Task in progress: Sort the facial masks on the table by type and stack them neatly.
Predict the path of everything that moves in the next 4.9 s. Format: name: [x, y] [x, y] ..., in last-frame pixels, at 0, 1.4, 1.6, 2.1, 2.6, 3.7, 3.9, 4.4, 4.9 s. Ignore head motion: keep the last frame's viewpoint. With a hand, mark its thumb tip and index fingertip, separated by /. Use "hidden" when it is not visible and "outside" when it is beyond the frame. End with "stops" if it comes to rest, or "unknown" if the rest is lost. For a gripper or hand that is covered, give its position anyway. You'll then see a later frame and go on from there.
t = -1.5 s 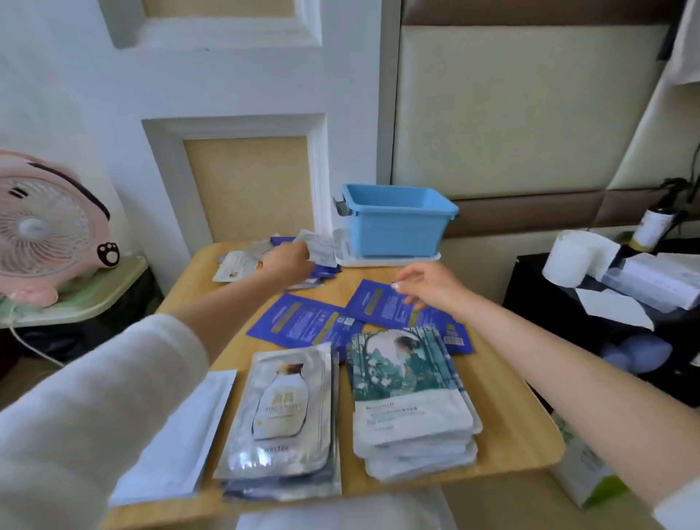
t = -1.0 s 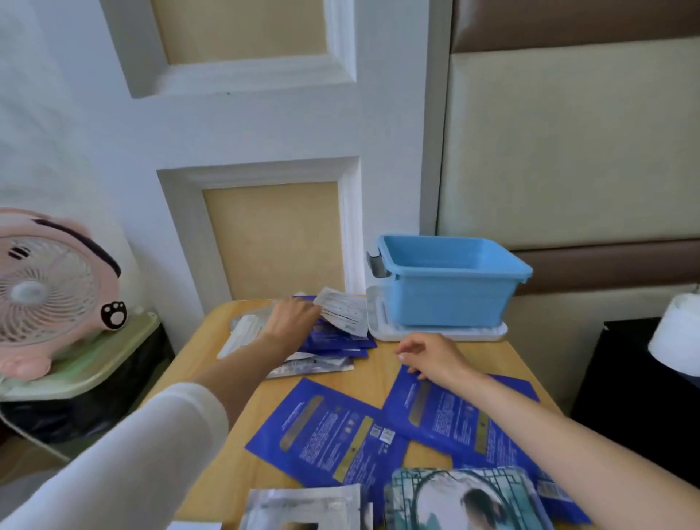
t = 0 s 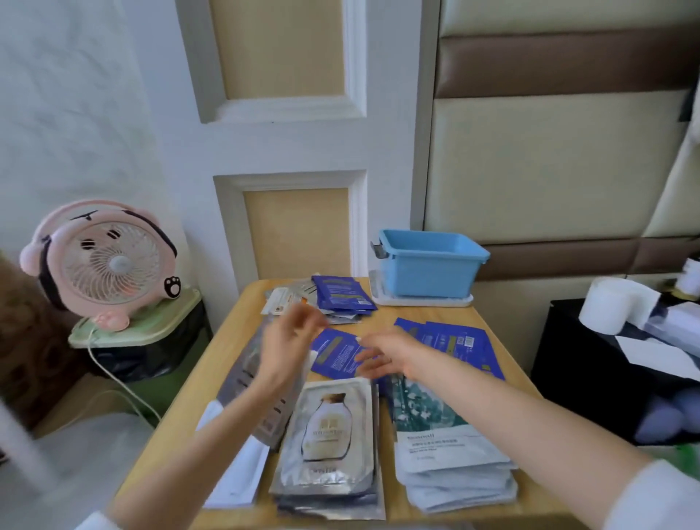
silver mask packet with bottle picture: [260, 377] [334, 399] [324, 427] stops
mask packet with woman in orange: [284, 301] [284, 301] [284, 301] [284, 301] [296, 303] [302, 307] [330, 337] [448, 416] [439, 414]
left hand: [319, 316]/[324, 318] [319, 388]/[304, 367] [331, 428]/[318, 366] [299, 330]/[297, 325] [264, 297]/[270, 292] [291, 319]/[287, 303] [312, 346]/[314, 328] [282, 356]/[283, 357] [291, 318]/[293, 312]
right hand: [356, 342]/[361, 344] [350, 361]/[355, 334] [356, 381]/[347, 370] [334, 364]/[327, 362] [347, 318]/[342, 311] [310, 315]/[312, 321] [338, 303]/[338, 297] [429, 400]/[435, 339] [435, 428]/[414, 390]

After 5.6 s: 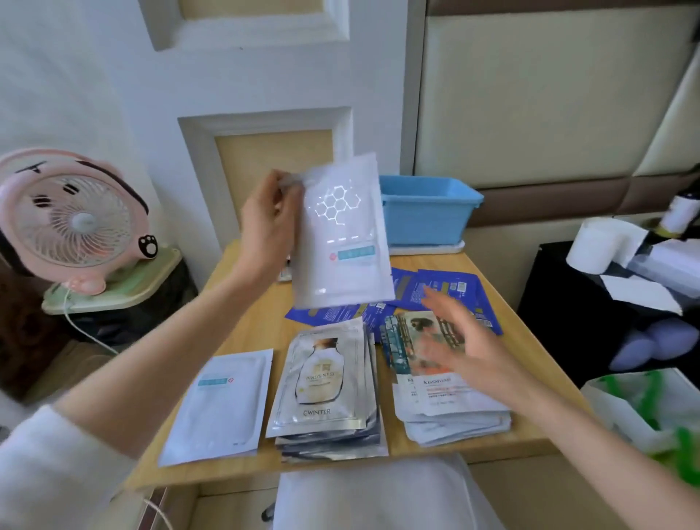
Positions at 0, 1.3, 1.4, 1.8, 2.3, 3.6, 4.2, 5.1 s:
silver mask packet with bottle picture: [320, 377] [320, 377] [320, 377] [320, 377] [327, 370] [331, 335] stops
mask packet with woman in orange: [443, 361] [443, 361] [442, 356] [437, 334] [439, 304] stops
white mask packet with teal label: [339, 232] [230, 393] [232, 396] [258, 357] [254, 338] [252, 329] stops
silver mask packet with bottle picture: hidden hidden hidden hidden hidden [276, 250] [280, 252] [311, 262]
stack of white mask packets: [221, 407] [221, 407] [228, 420] [254, 379] [254, 359] [249, 356] stops
stack of silver mask packets: [330, 439] [330, 439] [330, 439] [330, 439] [323, 430] [336, 375] stops
stack of green illustrated mask packets: [451, 413] [451, 413] [427, 409] [418, 375] [419, 356] stops
left hand: [297, 187]/[301, 193] [238, 398]/[213, 340] [238, 461]/[252, 375] [274, 405]/[276, 348] [266, 380]/[269, 333] [296, 260]/[299, 246] [307, 265]/[303, 258] [288, 285]/[294, 292]
right hand: [414, 343]/[417, 289] [437, 467]/[409, 363] [436, 462]/[415, 364] [420, 419]/[402, 341] [310, 481]/[289, 412] [343, 292]/[337, 267] [349, 299]/[344, 289] [360, 294]/[356, 302]

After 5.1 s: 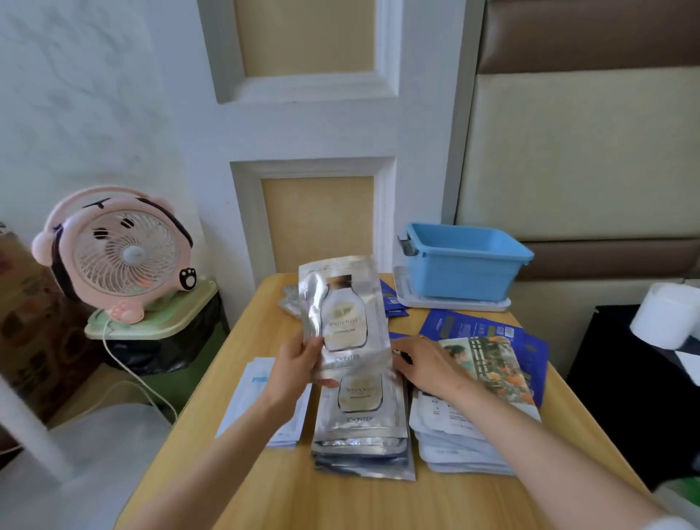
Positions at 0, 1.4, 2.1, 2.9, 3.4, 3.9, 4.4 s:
silver mask packet with bottle picture: [345, 317] [363, 390] stops
white mask packet with teal label: hidden [347, 302] [307, 321] [275, 384] [274, 383] [275, 390] [275, 390]
silver mask packet with bottle picture: hidden hidden hidden [302, 307] [307, 299] [298, 312] [291, 346]
left hand: [319, 339]/[325, 348] [312, 322]/[320, 307] [293, 265]/[270, 235] [300, 415]/[303, 372] [302, 409]/[300, 372] [295, 402]/[299, 377] [260, 394]/[259, 362]
right hand: [394, 354]/[388, 361] [362, 400]/[347, 366] [317, 320]/[321, 324] [293, 332]/[306, 303] [321, 300]/[327, 307] [342, 265]/[334, 275] [340, 291]/[330, 300]

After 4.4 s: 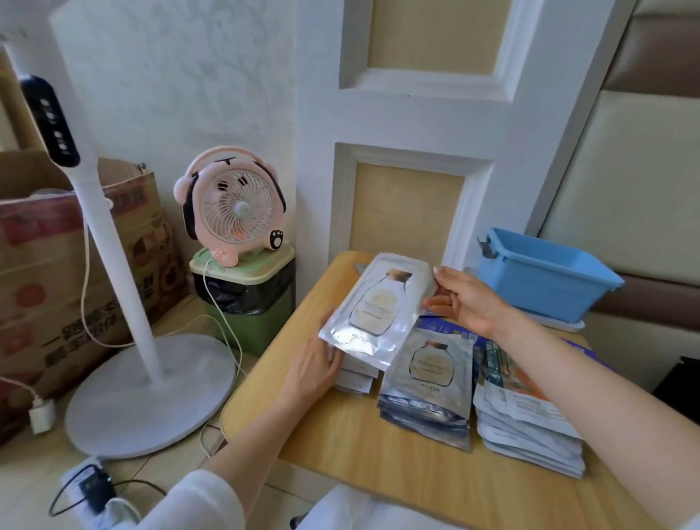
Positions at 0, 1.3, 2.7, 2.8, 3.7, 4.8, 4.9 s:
silver mask packet with bottle picture: [378, 308] [441, 366] [443, 367] [443, 367] hidden hidden hidden
silver mask packet with bottle picture: hidden [394, 299] [444, 279] [444, 295] [435, 371] stops
left hand: [346, 341]/[343, 317] [403, 387]/[428, 382] [441, 409]/[442, 365] [439, 414]/[438, 371] [439, 355]/[441, 336] [385, 277]/[393, 283] [369, 275]/[386, 278]
right hand: [431, 270]/[421, 275] [410, 297]/[405, 303] [476, 253]/[473, 258] [474, 268]/[474, 268] [448, 346]/[463, 328] [423, 256]/[424, 261] [419, 267]/[415, 269]

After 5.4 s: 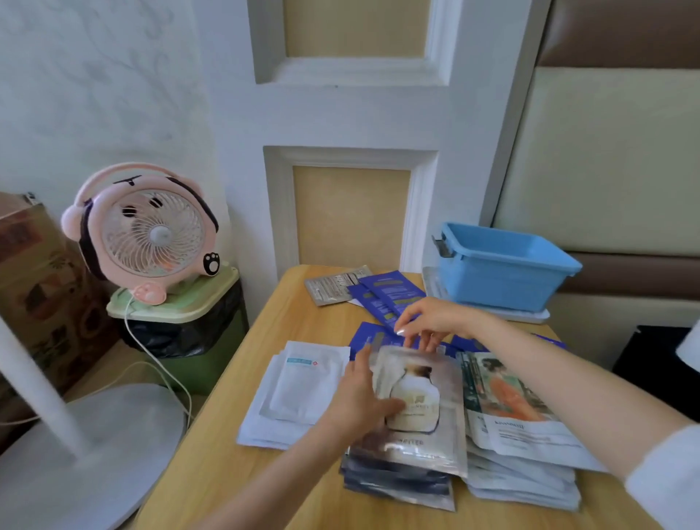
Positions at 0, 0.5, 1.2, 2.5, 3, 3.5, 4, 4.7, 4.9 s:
silver mask packet with bottle picture: [337, 286] [337, 286] [319, 290] [436, 421] [423, 422] [411, 411] stops
white mask packet with teal label: hidden hidden hidden [341, 294] [341, 294] [341, 294] [333, 292] [326, 289] [324, 271]
left hand: [406, 400]/[371, 343] [444, 448]/[454, 402] [441, 443]/[439, 387] [450, 430]/[445, 382] [453, 446]/[446, 394] [365, 334]/[363, 330] [323, 353]/[329, 341] [326, 357]/[327, 348] [316, 341]/[315, 334]
right hand: [400, 334]/[398, 334] [355, 318]/[349, 299] [333, 297]/[332, 302] [441, 383]/[450, 374] [417, 353]/[427, 339] [340, 317]/[346, 292] [342, 294]/[344, 295] [329, 292]/[333, 300] [340, 245]/[341, 249]

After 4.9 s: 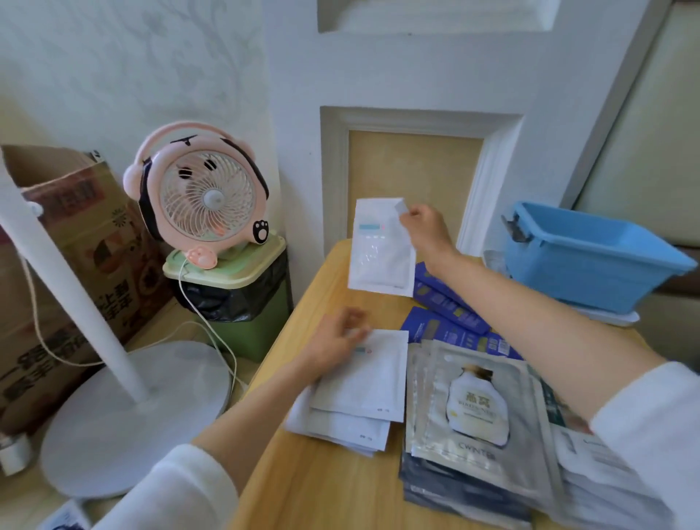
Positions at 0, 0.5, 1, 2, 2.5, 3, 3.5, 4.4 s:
white mask packet with teal label: [383, 247] [375, 338] [360, 388] [354, 412] stops
blue mask packet: [442, 300] [442, 300] [442, 300] [435, 298] [404, 240] [373, 297] [372, 307] [373, 327]
blue mask packet: [448, 331] [448, 331] [448, 331] [448, 331] [448, 331] [445, 332] [463, 310] [428, 269]
left hand: [369, 322]/[367, 315] [363, 320]/[352, 301] [393, 398]/[383, 349] [399, 397]/[380, 374] [409, 279]/[418, 282] [365, 298]/[347, 281] [377, 324]/[381, 305] [429, 270]/[404, 266]
right hand: [402, 219]/[404, 225] [398, 314]/[394, 301] [384, 343]/[377, 321] [467, 318]/[465, 319] [448, 262]/[452, 270] [464, 349]/[462, 316] [470, 293]/[481, 293] [440, 256]/[430, 259]

